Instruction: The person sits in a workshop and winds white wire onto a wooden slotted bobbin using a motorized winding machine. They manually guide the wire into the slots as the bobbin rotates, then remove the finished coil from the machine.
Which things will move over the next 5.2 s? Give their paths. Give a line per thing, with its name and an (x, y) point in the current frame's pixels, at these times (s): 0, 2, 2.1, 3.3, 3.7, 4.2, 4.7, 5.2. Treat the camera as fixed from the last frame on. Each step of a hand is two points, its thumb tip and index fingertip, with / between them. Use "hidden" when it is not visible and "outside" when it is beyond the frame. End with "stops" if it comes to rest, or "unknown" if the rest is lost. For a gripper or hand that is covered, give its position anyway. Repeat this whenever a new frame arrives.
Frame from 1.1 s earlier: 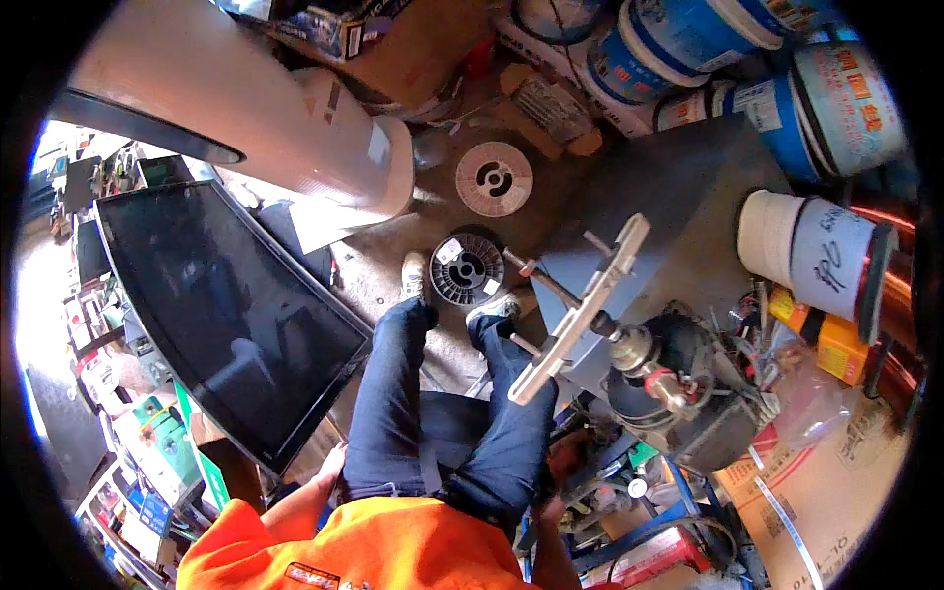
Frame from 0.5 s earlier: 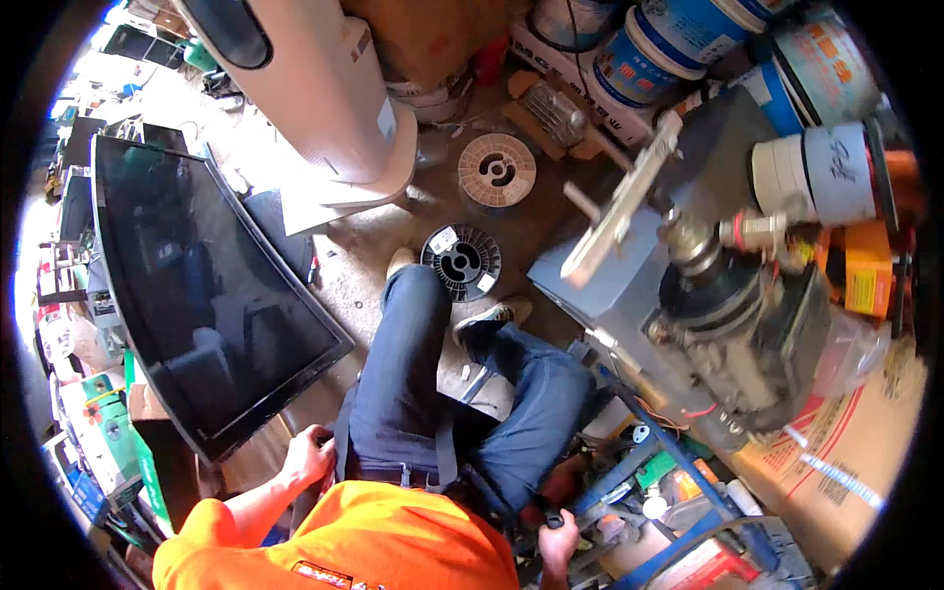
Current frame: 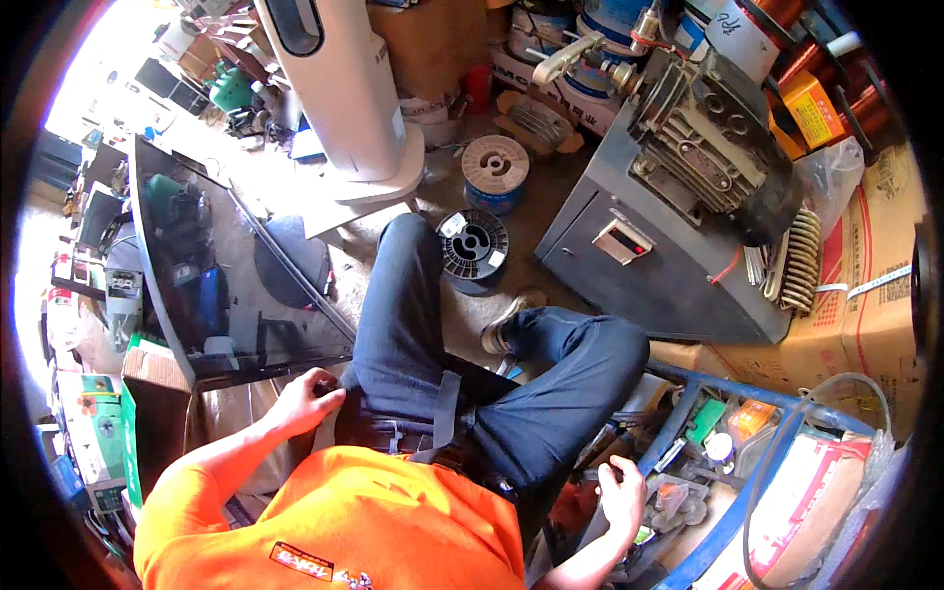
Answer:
left hand: (341, 395)/(330, 386) (478, 306)/(473, 309) (468, 305)/(464, 309) (444, 293)/(445, 295) (488, 315)/(485, 314) (490, 226)/(491, 222) (478, 233)/(481, 234) (592, 322)/(597, 322)
right hand: (602, 467)/(609, 463) (609, 458)/(622, 453) (607, 458)/(619, 454) (607, 459)/(618, 453) (601, 458)/(614, 452) (599, 450)/(610, 452) (603, 445)/(619, 446) (742, 279)/(754, 274)

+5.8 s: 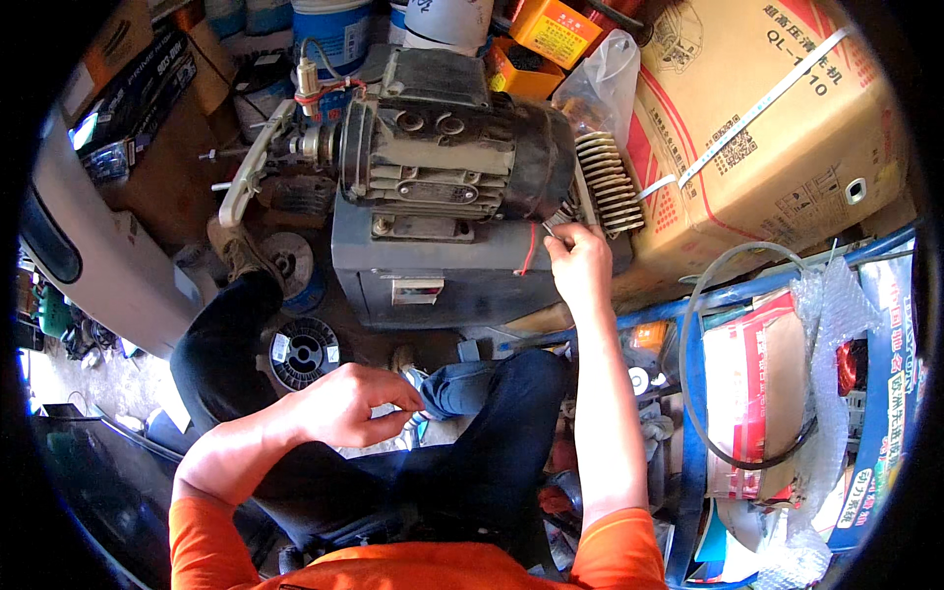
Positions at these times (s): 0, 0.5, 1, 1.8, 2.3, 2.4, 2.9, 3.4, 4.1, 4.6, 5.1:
thin copper wire: hidden hidden hidden hidden (420, 341) (418, 333) (421, 365) (420, 383) (418, 383) stops
bunch of white insulating sleeves: (558, 223) (555, 221) (554, 222) (542, 233) (550, 248) (560, 260) (503, 330) (491, 321) (479, 320) (483, 315) (474, 323)
left hand: (404, 422)/(413, 414) (403, 420)/(414, 414) (402, 422)/(413, 411) (400, 422)/(411, 413) (406, 388)/(418, 383) (402, 378)/(415, 373) (395, 390)/(407, 386) (393, 402)/(402, 399) stops
right hand: (552, 239)/(559, 233) (550, 239)/(556, 235) (550, 240)/(561, 231) (551, 245)/(561, 245) (563, 269)/(568, 261) (570, 284)/(572, 279) (490, 354)/(481, 341) (474, 342)/(469, 321) (465, 345)/(457, 324) (472, 339)/(461, 320) (461, 350)/(453, 331)

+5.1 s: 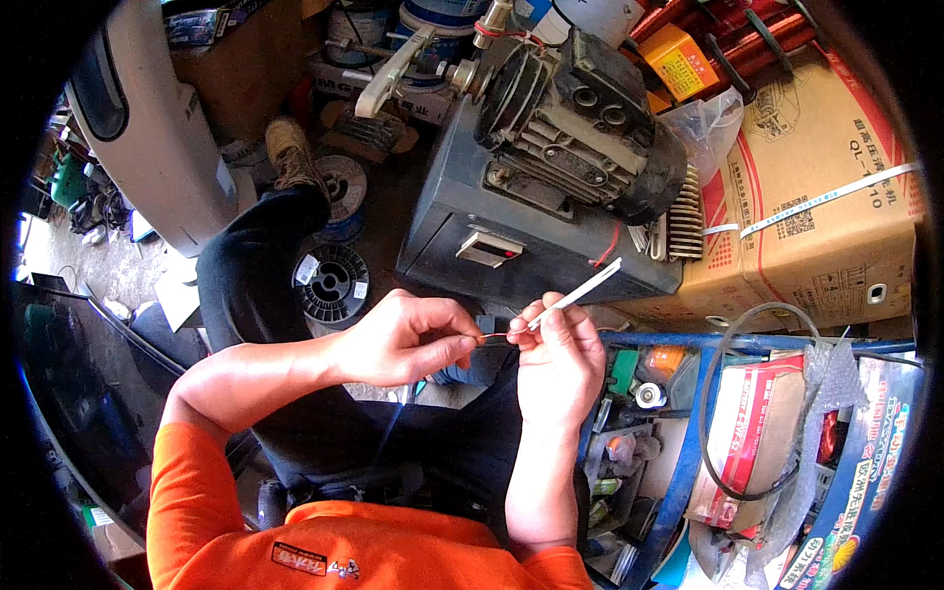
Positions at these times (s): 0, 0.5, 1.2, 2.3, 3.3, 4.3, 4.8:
thin copper wire: (493, 335) (495, 333) (481, 326) (445, 310) (436, 307) hidden hidden
bunch of white insulating sleeves: (575, 295) (572, 321) (527, 307) (480, 305) (468, 306) stops
white insulating sleeve: hidden hidden hidden (452, 214) (399, 207) (446, 253) (443, 230)
left hand: (468, 346)/(473, 344) (473, 344)/(473, 342) (474, 334)/(478, 329) (441, 269)/(451, 267) (426, 258)/(433, 257) (434, 307)/(448, 304) (435, 288)/(453, 288)
right hand: (555, 316)/(551, 297) (528, 328)/(544, 317) (490, 324)/(498, 318) (450, 315)/(443, 304) (447, 321)/(439, 323) (439, 326)/(428, 331) (443, 324)/(431, 328)

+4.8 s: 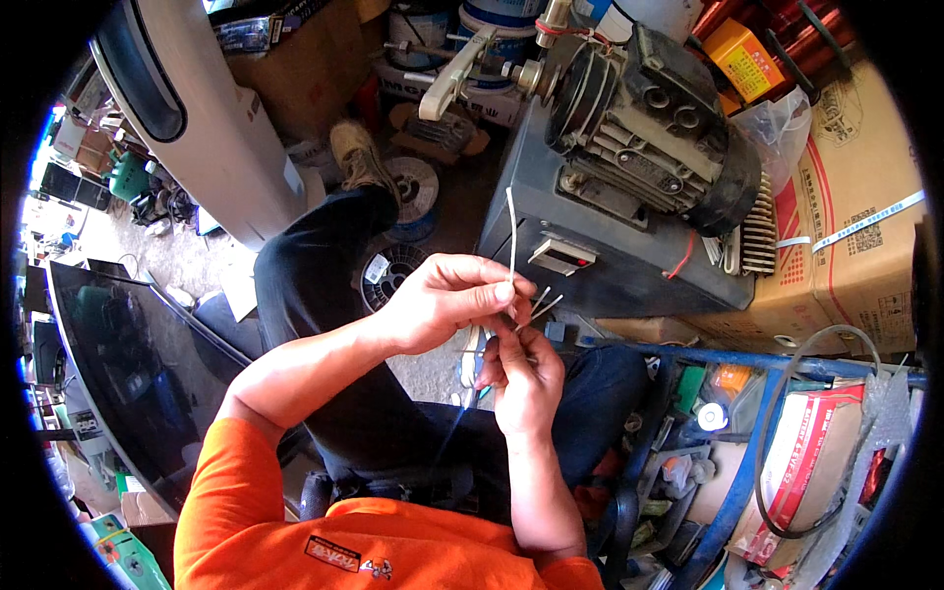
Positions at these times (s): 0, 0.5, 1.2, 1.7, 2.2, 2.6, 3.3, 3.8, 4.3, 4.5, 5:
bunch of white insulating sleeves: (538, 308) (545, 307) (547, 311) (549, 312) (563, 314) (558, 315) (570, 314) (513, 298) (540, 313) (573, 300) (516, 301)
white insulating sleeve: (513, 236) (534, 247) (508, 245) (512, 249) (510, 257) (540, 282) (490, 294) (483, 299) hidden hidden hidden
left hand: (503, 296)/(522, 296) (511, 298)/(526, 291) (507, 297)/(521, 292) (509, 305)/(519, 302) (519, 310)/(527, 312) (513, 307)/(524, 289) (486, 261)/(493, 258) (488, 272)/(493, 272) (404, 200)/(428, 192) (493, 275)/(497, 274) (520, 303)/(524, 315)
right hand: (510, 332)/(498, 335) (515, 328)/(503, 333) (521, 331)/(514, 330) (523, 330)/(515, 330) (534, 327)/(526, 327) (532, 329)/(526, 331) (554, 318)/(546, 314) (493, 311)/(486, 309) (528, 319)/(522, 316) (556, 315)/(548, 311) (515, 338)/(508, 332)

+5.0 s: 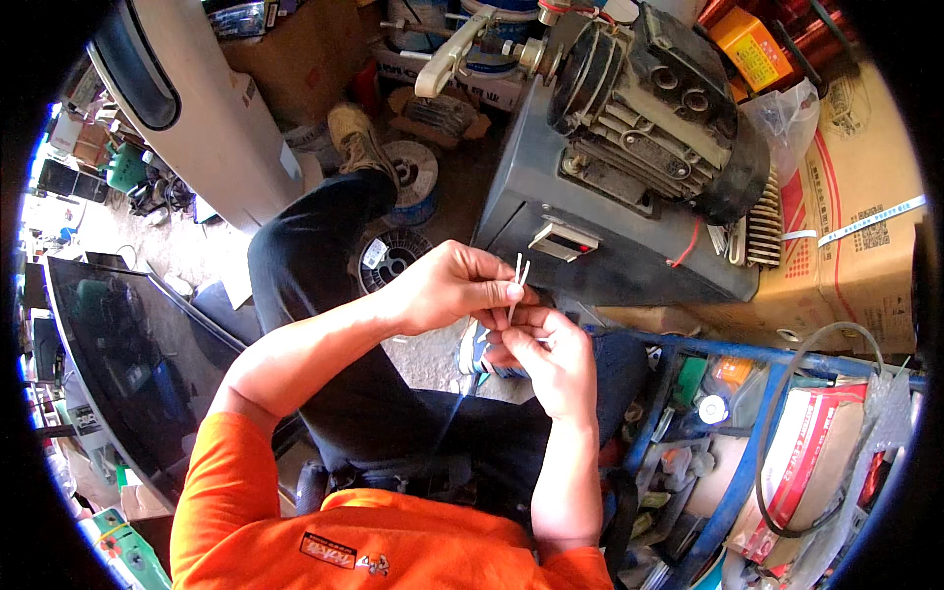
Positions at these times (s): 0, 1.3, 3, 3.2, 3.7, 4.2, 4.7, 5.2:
bunch of white insulating sleeves: (516, 288) (576, 294) (594, 296) (594, 299) (590, 302) (577, 290) (567, 293) (497, 330)
white insulating sleeve: hidden hidden hidden hidden hidden hidden (536, 220) (509, 203)
left hand: (521, 289)/(525, 302) (528, 299)/(541, 305) (529, 322)/(537, 333) (529, 322)/(538, 330) (529, 325)/(536, 329) (523, 304)/(532, 310) (500, 249)/(513, 254) (500, 251)/(507, 251)
right hand: (515, 325)/(508, 319) (582, 280)/(575, 276) (619, 288)/(616, 274) (617, 291)/(614, 278) (606, 293)/(605, 283) (593, 276)/(587, 268) (557, 292)/(546, 293) (475, 319)/(468, 320)

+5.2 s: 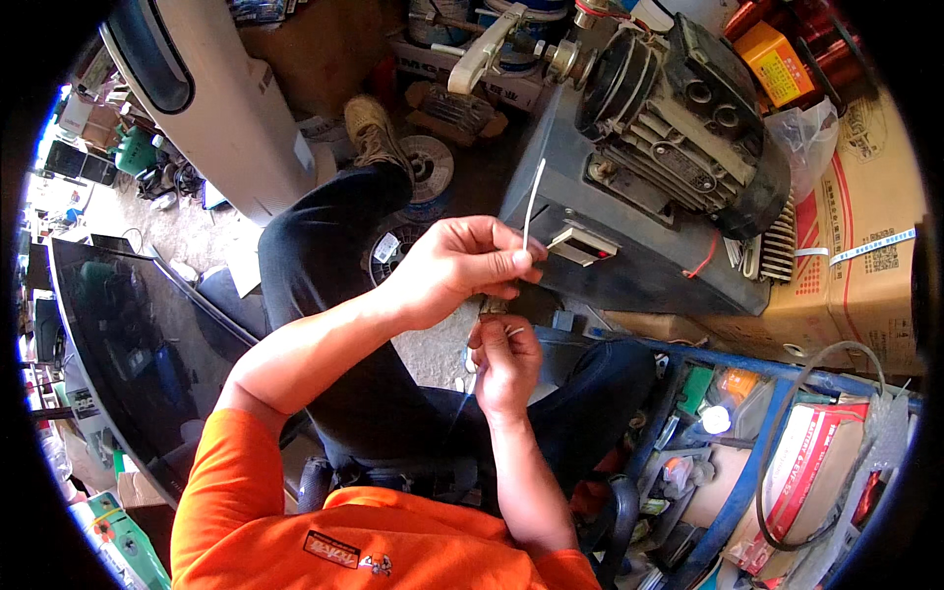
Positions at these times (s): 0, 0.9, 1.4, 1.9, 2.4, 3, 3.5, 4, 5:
thin copper wire: hidden hidden (552, 323) (552, 328) (546, 327) hidden hidden (497, 324) (548, 322)
bunch of white insulating sleeves: (510, 332) (582, 328) (630, 324) (617, 315) (605, 313) (651, 310) (528, 349) (518, 350) (613, 319)
white insulating sleeve: (531, 205) (473, 301) hidden hidden hidden hidden hidden hidden hidden
white insulating sleeve: hidden hidden hidden hidden hidden (563, 242) (543, 233) (497, 281) hidden
left hand: (520, 254)/(527, 253) (484, 205)/(508, 211) (541, 335)/(546, 332) (543, 343)/(549, 339) (543, 344)/(545, 339) (531, 285)/(536, 292) (532, 290)/(535, 293) (501, 221)/(521, 225) (537, 328)/(543, 321)
right hand: (490, 321)/(482, 321) (471, 329)/(476, 318) (664, 322)/(645, 293) (658, 315)/(640, 280) (636, 309)/(618, 281) (628, 306)/(614, 283) (506, 336)/(493, 329) (498, 337)/(488, 330) (624, 304)/(593, 296)

